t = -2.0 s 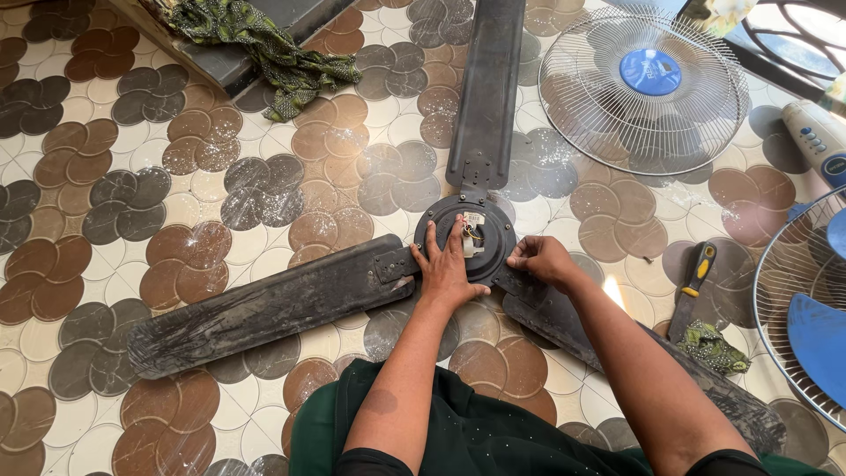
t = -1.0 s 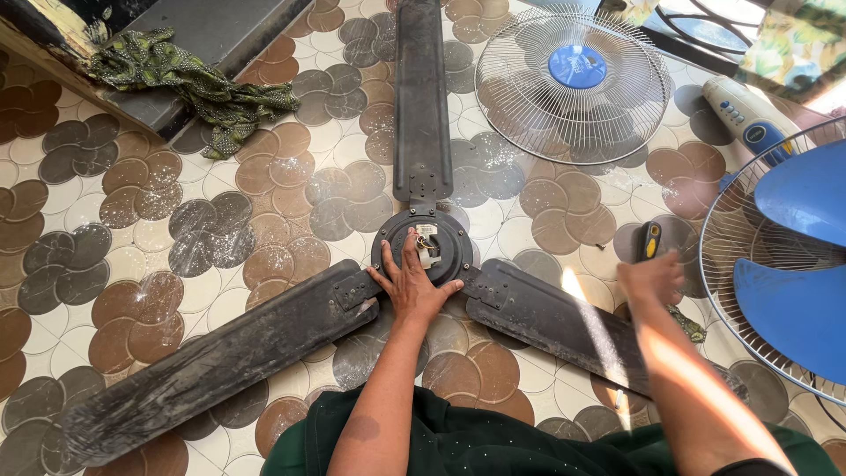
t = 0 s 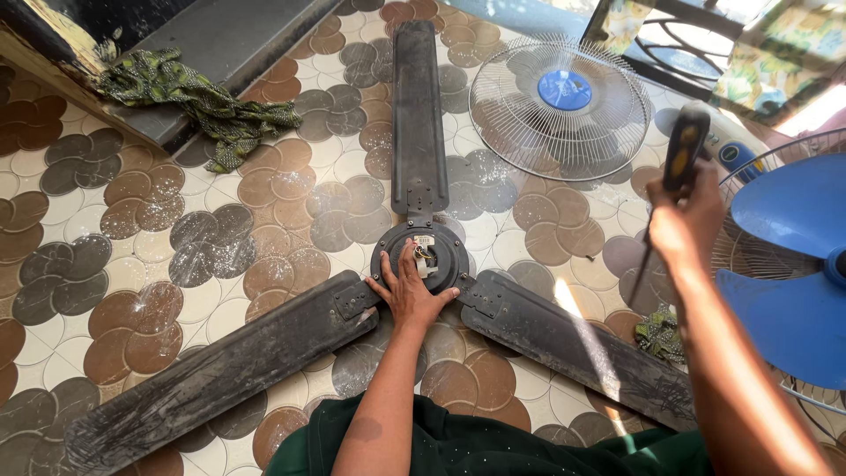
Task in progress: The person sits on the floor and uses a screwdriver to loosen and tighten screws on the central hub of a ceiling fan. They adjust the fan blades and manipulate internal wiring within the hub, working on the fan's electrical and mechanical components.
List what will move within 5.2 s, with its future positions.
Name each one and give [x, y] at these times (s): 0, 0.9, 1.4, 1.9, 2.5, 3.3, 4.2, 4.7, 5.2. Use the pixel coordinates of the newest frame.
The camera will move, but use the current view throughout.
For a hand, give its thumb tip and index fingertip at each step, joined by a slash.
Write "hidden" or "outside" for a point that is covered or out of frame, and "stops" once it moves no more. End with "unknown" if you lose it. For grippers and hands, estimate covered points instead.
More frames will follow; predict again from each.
black and yellow screwdriver: [670, 193] [584, 243] [551, 244] [550, 242] [559, 242] [569, 255] [624, 294] stops
right hand: [650, 184]/[675, 171] [538, 247]/[547, 240] [511, 251]/[521, 243] [510, 249]/[520, 242] [518, 247]/[528, 238] [525, 259]/[536, 259] [593, 290]/[593, 303] [475, 350]/[486, 269] [486, 346]/[481, 276]

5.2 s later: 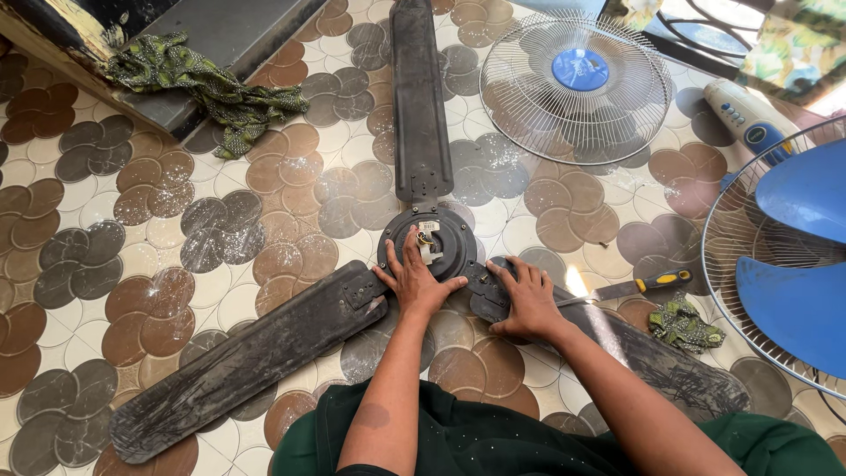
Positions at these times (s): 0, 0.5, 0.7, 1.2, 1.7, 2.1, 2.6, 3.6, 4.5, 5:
black and yellow screwdriver: [638, 286] [638, 286] [638, 286] [638, 286] [638, 286] [638, 286] [638, 286] [639, 289] [590, 188] [515, 198]
right hand: [494, 334]/[490, 264] [494, 333]/[488, 262] [492, 335]/[488, 264] [475, 301]/[483, 261] [483, 275]/[486, 268] [477, 262]/[477, 257] [473, 266]/[475, 260] [610, 272]/[659, 276] [564, 204]/[563, 198] [498, 211]/[497, 199]

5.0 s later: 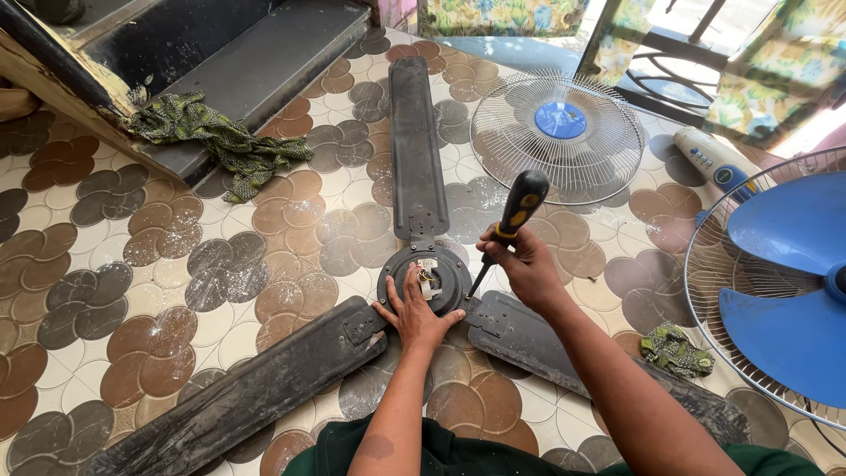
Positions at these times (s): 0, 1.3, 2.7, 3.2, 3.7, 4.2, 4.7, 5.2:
black and yellow screwdriver: [504, 234] [502, 236] [491, 243] [508, 248] [503, 241] [508, 239] [528, 225] [534, 216]
right hand: [490, 248]/[488, 236] [487, 249]/[484, 240] [473, 271]/[479, 254] [474, 275]/[483, 264] [478, 271]/[492, 261] [479, 272]/[483, 249] [493, 252]/[505, 251] [497, 244]/[509, 242]

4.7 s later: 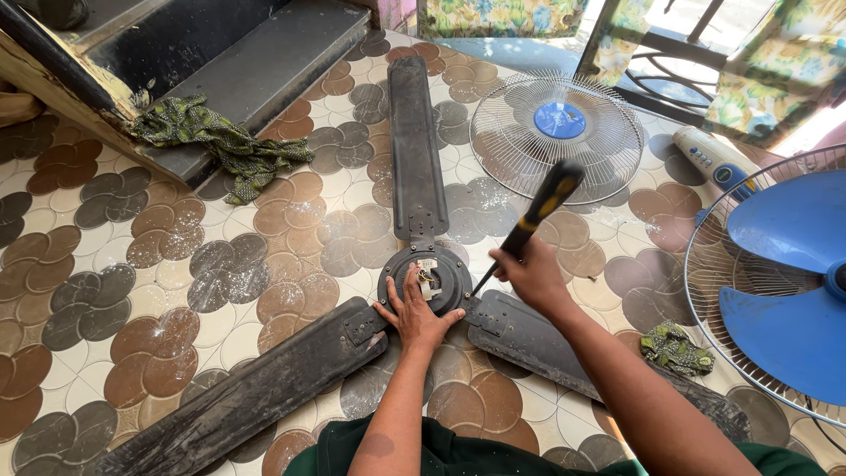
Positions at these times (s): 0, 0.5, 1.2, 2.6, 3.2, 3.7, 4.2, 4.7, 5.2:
black and yellow screwdriver: [526, 226] [533, 217] [509, 226] [504, 242] [496, 232] [506, 221] [507, 231] [499, 244] [523, 260]
right hand: [492, 253]/[504, 252] [496, 245]/[508, 243] [485, 261]/[490, 254] [477, 262]/[480, 249] [471, 264]/[487, 260] [482, 262]/[486, 248] [483, 262]/[481, 243] [480, 271]/[487, 264] [477, 277]/[487, 277]

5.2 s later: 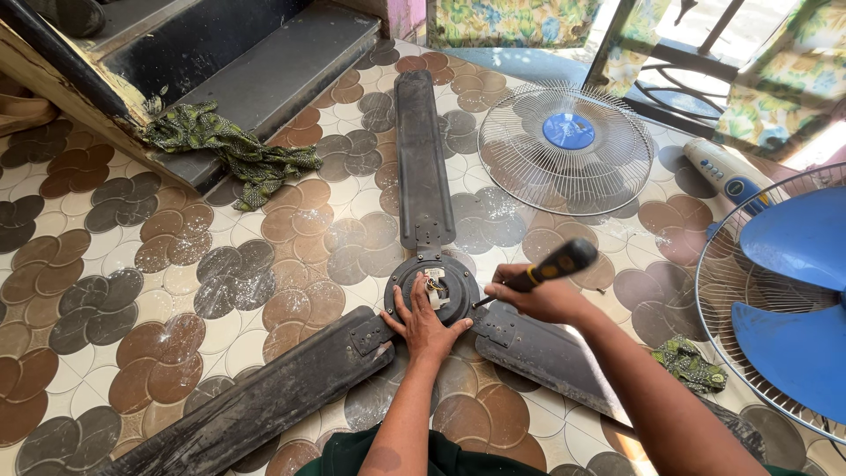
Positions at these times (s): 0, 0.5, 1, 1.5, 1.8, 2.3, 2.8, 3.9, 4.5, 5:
black and yellow screwdriver: [533, 275] [525, 275] [535, 269] [519, 264] [532, 263] [518, 262] [508, 244] [524, 252] hidden hidden
left hand: [473, 326]/[421, 274] [473, 325]/[420, 274] [473, 325]/[421, 273] [473, 325]/[421, 274] [473, 325]/[420, 274] [472, 326]/[421, 273] [562, 256]/[515, 192] [555, 195]/[565, 208] [548, 198]/[562, 216] [555, 208]/[558, 231]
right hand: [486, 291]/[496, 292] [493, 294]/[495, 281] [494, 285]/[503, 281] [491, 289]/[496, 283] [484, 298]/[505, 284] [470, 288]/[505, 281] [481, 278]/[495, 270] [514, 279]/[514, 270] [508, 278]/[518, 267] [495, 285]/[508, 276]

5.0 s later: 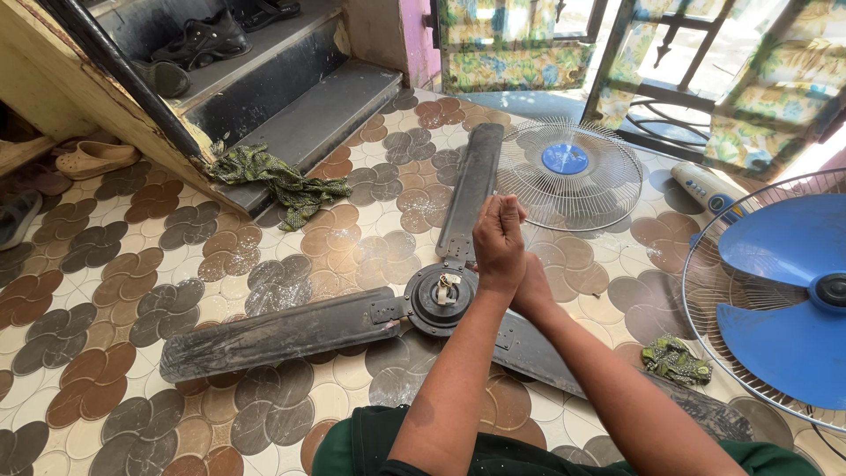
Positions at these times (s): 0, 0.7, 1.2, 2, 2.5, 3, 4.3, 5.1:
black and yellow screwdriver: hidden hidden [500, 247] [482, 242] [488, 252] [493, 260] [518, 328] [533, 255]
left hand: [507, 196]/[517, 217] [502, 191]/[510, 213] [501, 196]/[507, 228] [492, 211]/[492, 222] [484, 208]/[493, 234] [472, 217]/[488, 228] [417, 345]/[379, 300] [417, 348]/[390, 307]
right hand: [482, 274]/[494, 268] [483, 273]/[489, 262] [484, 284]/[485, 271] [480, 286]/[478, 280] [482, 286]/[479, 275] [480, 273]/[482, 270] [509, 359]/[523, 302] [519, 258]/[532, 265]

